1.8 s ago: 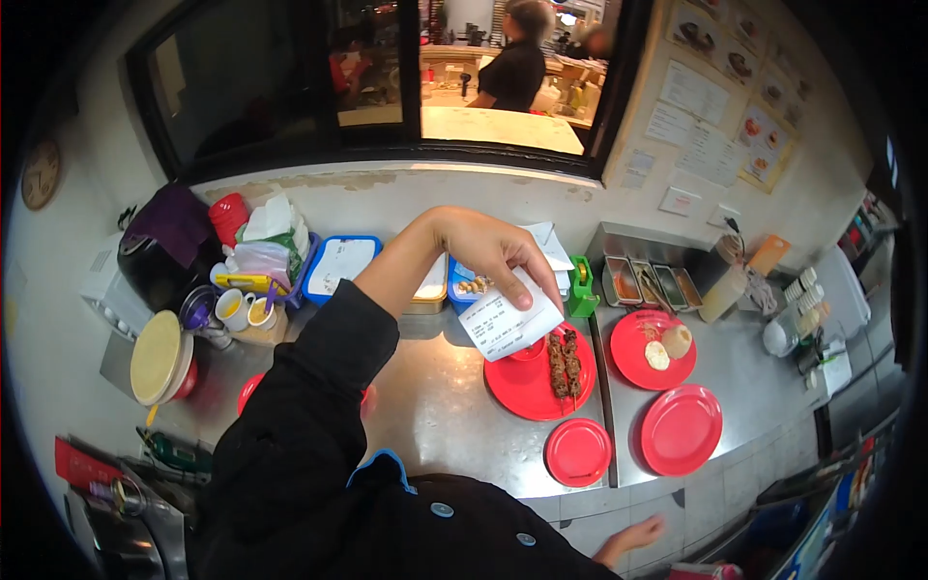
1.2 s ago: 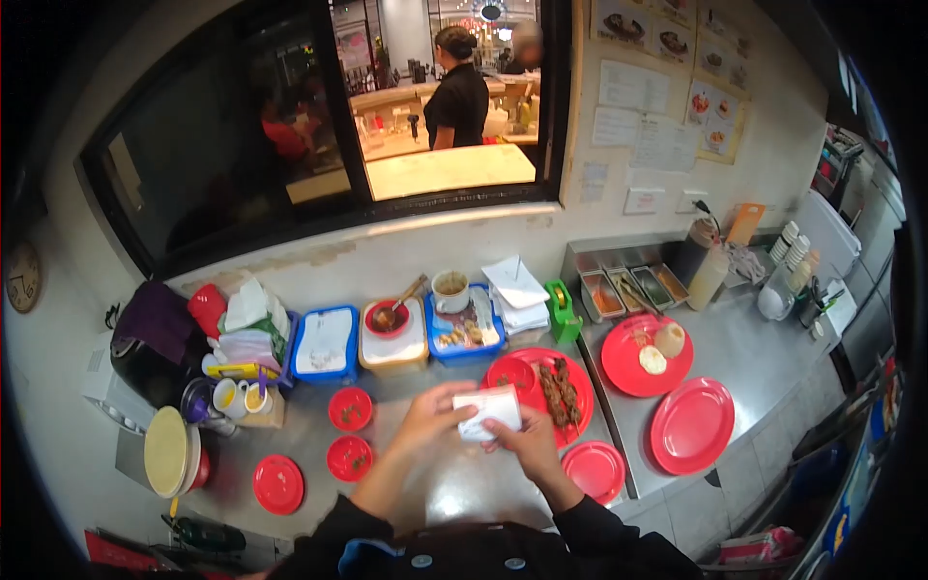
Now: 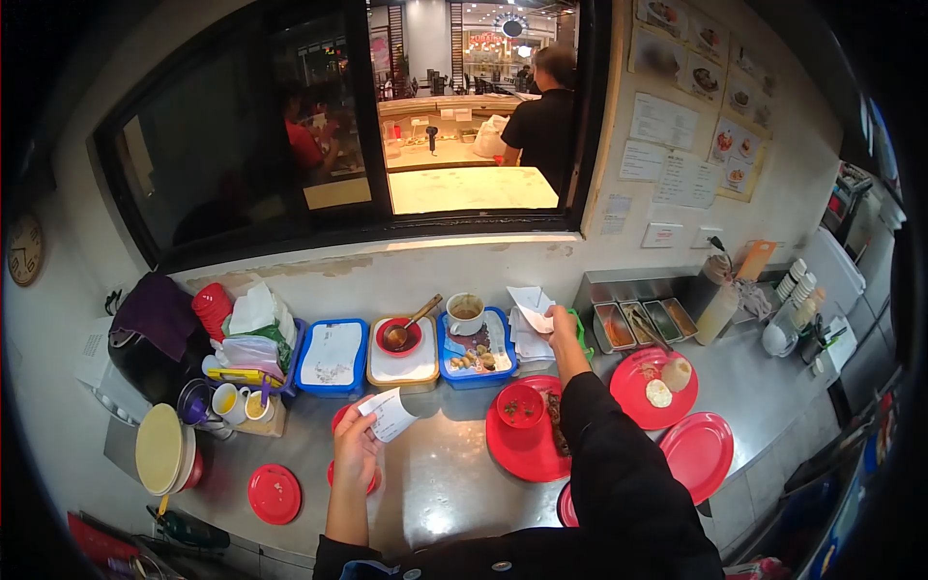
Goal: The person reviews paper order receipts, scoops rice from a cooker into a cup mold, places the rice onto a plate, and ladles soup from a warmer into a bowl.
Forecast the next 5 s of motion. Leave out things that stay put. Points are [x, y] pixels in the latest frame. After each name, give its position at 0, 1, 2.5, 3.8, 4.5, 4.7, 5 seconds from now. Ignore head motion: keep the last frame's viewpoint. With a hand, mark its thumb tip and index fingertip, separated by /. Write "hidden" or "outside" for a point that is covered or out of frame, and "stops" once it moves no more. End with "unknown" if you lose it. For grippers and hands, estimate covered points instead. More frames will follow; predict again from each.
small curled printed receipt: [387, 415] [423, 426] [429, 417] stops
white handwritten order slip: [531, 306] [555, 286] [503, 544] hidden hidden hidden hidden
left hand: [371, 416]/[371, 398] [402, 423]/[401, 407] [515, 534]/[528, 515] [636, 404]/[646, 382] [712, 463]/[719, 445] [732, 514]/[738, 496] [713, 574]/[717, 558]
right hand: [546, 311]/[549, 308] [554, 280]/[556, 268] [528, 524]/[534, 504] [531, 539]/[522, 480] [568, 537]/[567, 480] [583, 521]/[584, 465] [613, 489]/[618, 437]

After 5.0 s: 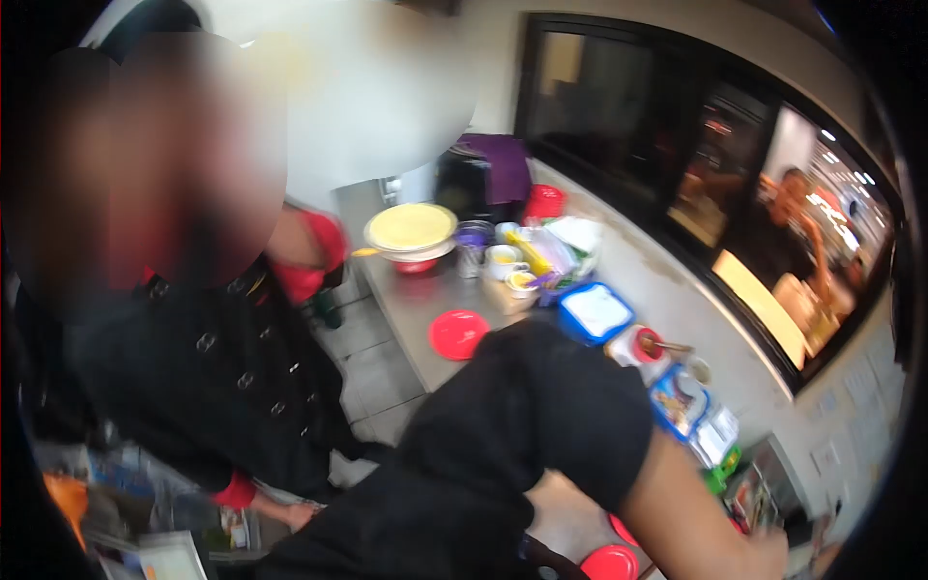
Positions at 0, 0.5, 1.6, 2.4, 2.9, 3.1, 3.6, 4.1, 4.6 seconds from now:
white handwritten order slip: hidden [651, 480] [636, 447] [637, 468] [630, 471] [646, 460] [642, 464] [662, 427] [674, 455]
longer printed order receipt: hidden [672, 438] hidden [666, 440] [644, 437] [650, 424] [653, 428] [668, 380] [696, 414]
left hand: [754, 577]/[762, 570] [662, 454]/[671, 446] [642, 416]/[651, 405] [650, 437]/[660, 429] [653, 447]/[663, 439] [656, 436]/[664, 433] [654, 436]/[662, 437] [670, 384]/[674, 387] [701, 425]/[704, 420]
right hand: [704, 524]/[731, 501] [665, 483]/[673, 483] [661, 467]/[670, 451] [657, 466]/[661, 464] [649, 467]/[655, 464] [659, 462]/[663, 458] [650, 459]/[659, 455] [656, 463]/[658, 458] [695, 456]/[702, 451]

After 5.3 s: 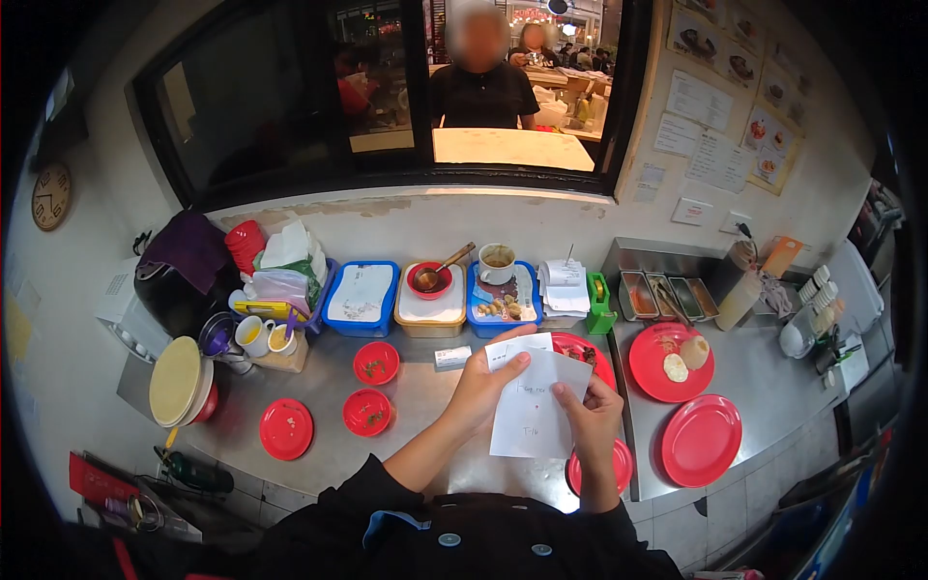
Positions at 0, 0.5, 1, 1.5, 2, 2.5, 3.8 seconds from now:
white handwritten order slip: [538, 406] [541, 414] [532, 416] [558, 404] [553, 403] [570, 399] [648, 383]
longer printed order receipt: [516, 348] [528, 358] [512, 363] [502, 341] [508, 366] hidden hidden
left hand: [530, 355]/[533, 332] [537, 365]/[544, 343] [520, 371]/[525, 348] [491, 319]/[514, 310] [519, 335]/[541, 337] [571, 367]/[568, 351] [614, 307]/[610, 311]
right hand: [557, 388]/[561, 372] [557, 389]/[559, 380] [547, 391]/[549, 382] [581, 382]/[585, 368] [575, 380]/[578, 368] [588, 378]/[593, 366] [666, 375]/[665, 376]

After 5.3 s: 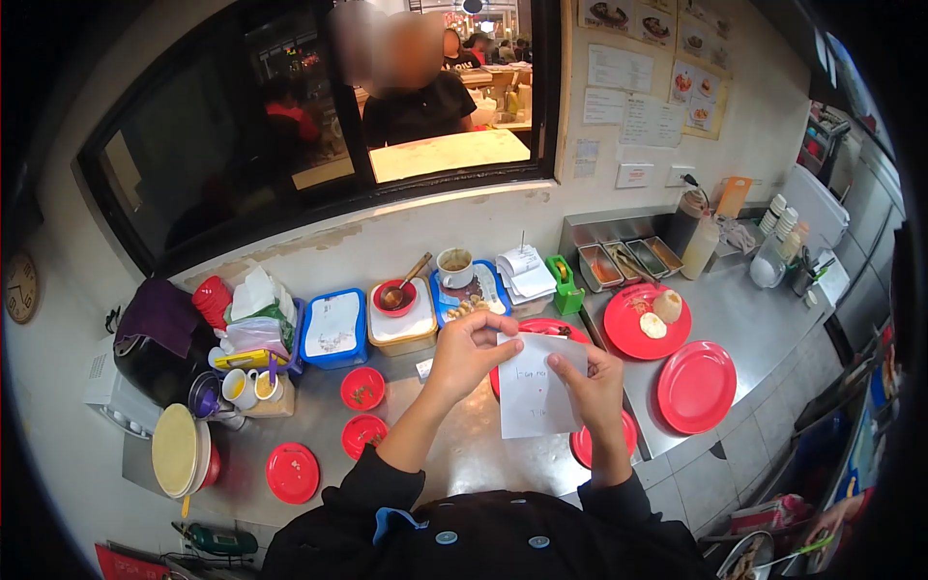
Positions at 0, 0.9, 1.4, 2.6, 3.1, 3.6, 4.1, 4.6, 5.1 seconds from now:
white handwritten order slip: [541, 386] [522, 388] [477, 355] [489, 312] [529, 233] [506, 232] [528, 223] [529, 229] [518, 266]
left hand: [520, 344]/[514, 331] [497, 353]/[495, 346] [462, 339]/[460, 331] [475, 299]/[471, 288] [514, 226]/[514, 213] [496, 223]/[490, 211] [515, 214]/[514, 199] [520, 226]/[514, 211] [508, 271]/[496, 252]
right hand: [553, 357]/[553, 347] [530, 361]/[530, 354] [530, 296]/[527, 294] [509, 286]/[500, 290] [534, 215]/[531, 215] [560, 248]/[561, 253] [532, 202]/[530, 205] [531, 212]/[528, 215] [530, 250]/[536, 241]

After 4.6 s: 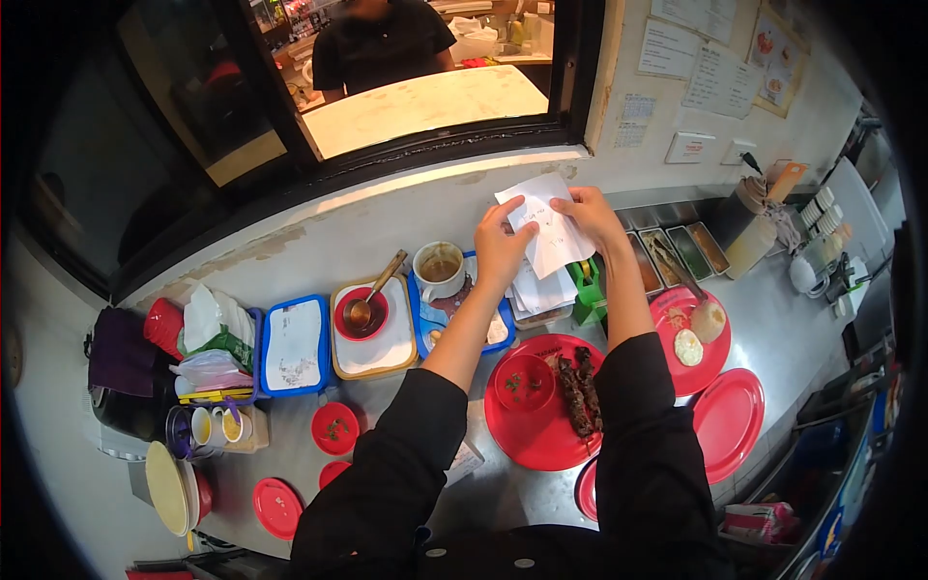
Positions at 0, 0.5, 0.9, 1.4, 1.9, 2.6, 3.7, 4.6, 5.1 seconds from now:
white handwritten order slip: [547, 225] [527, 265] stops
longer printed order receipt: [465, 461] [465, 461] [465, 461] [430, 491] [453, 492] [497, 548] [403, 495] [420, 513] [422, 511]
left hand: [534, 228]/[525, 202] [513, 279]/[497, 251] [421, 451]/[416, 444] [420, 488]/[424, 470] [426, 497]/[421, 479] [466, 542]/[469, 516] [384, 470]/[401, 452] [380, 466]/[398, 462] [387, 460]/[391, 462]
right hand: [552, 202]/[545, 204] [544, 246]/[553, 232] [509, 385]/[513, 381] [455, 505]/[452, 492] [484, 483]/[492, 470] [522, 523]/[517, 517] [622, 443]/[643, 409] [445, 523]/[438, 508] [440, 527]/[435, 506]

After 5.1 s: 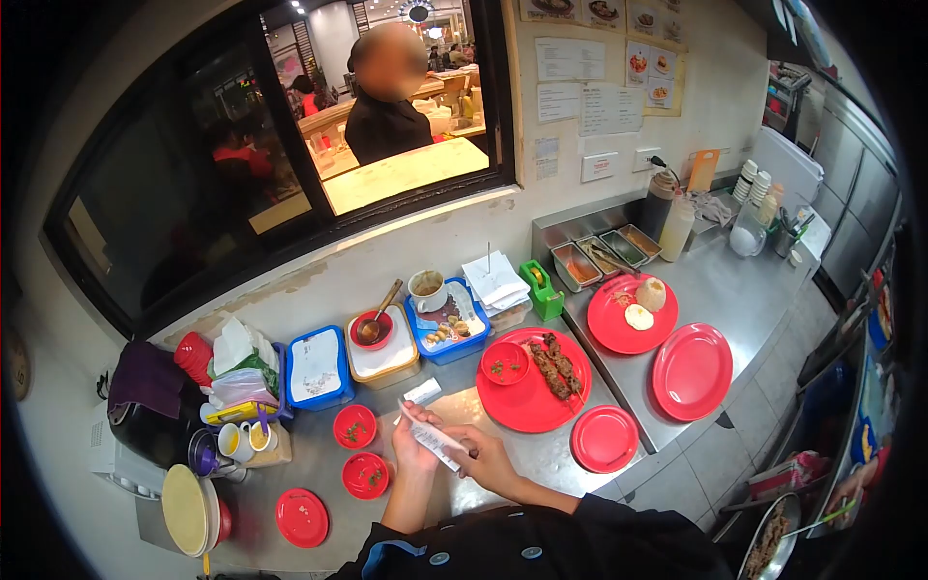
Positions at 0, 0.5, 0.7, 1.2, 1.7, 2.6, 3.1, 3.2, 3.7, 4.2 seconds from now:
longer printed order receipt: [435, 441] [435, 432] [427, 436] [440, 436] [436, 431] stops
left hand: [404, 406]/[407, 405] [410, 410]/[422, 403] [396, 408]/[402, 408] [417, 411]/[428, 407] [411, 412]/[423, 399] [410, 411]/[418, 398] [414, 414]/[424, 400] [437, 415]/[442, 408] [451, 426]/[459, 413] [435, 424]/[448, 418]
right hand: [452, 451]/[445, 430] [461, 438]/[444, 427] [463, 453]/[436, 449] [460, 439]/[451, 420] [463, 438]/[453, 418] [462, 439]/[454, 432] [460, 441]/[447, 423] [465, 438]/[451, 419] [477, 440]/[456, 423] [479, 447]/[456, 432]

